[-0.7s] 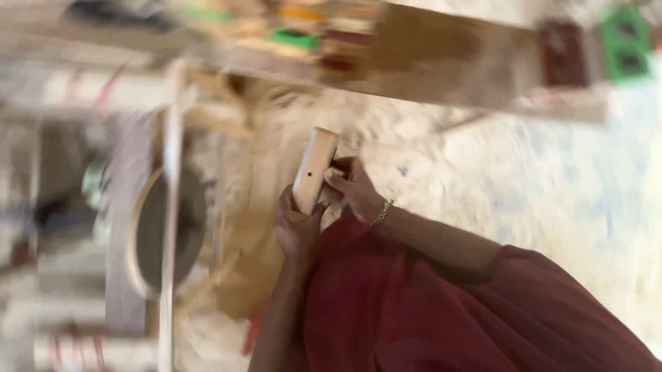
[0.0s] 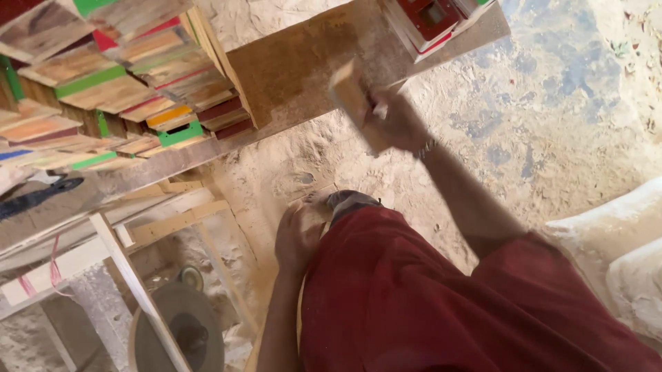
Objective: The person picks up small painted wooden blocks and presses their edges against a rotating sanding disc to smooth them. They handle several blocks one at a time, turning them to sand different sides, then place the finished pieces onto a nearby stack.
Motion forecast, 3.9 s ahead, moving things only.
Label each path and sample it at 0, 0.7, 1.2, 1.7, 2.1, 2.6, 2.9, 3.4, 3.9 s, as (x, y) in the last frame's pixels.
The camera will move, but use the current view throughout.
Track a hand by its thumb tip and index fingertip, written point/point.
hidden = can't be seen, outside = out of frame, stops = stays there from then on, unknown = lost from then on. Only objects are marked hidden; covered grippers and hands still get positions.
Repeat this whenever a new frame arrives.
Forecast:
wooden block with dark red face: (361, 104) outside hidden hidden hidden hidden hidden hidden hidden
orange wooden block with two cutouts: hidden outside (17, 51) (93, 12) (244, 228) (257, 267) (230, 295) (243, 291) (230, 250)
left hand: (320, 224)/(303, 211) (303, 291)/(292, 290) (303, 278)/(293, 279) (297, 289)/(289, 284) (251, 337)/(236, 326) outside/(239, 364) outside outside/(238, 371) (214, 348)/(226, 337)
right hand: (367, 111)/(364, 100) (411, 1)/outside unknown

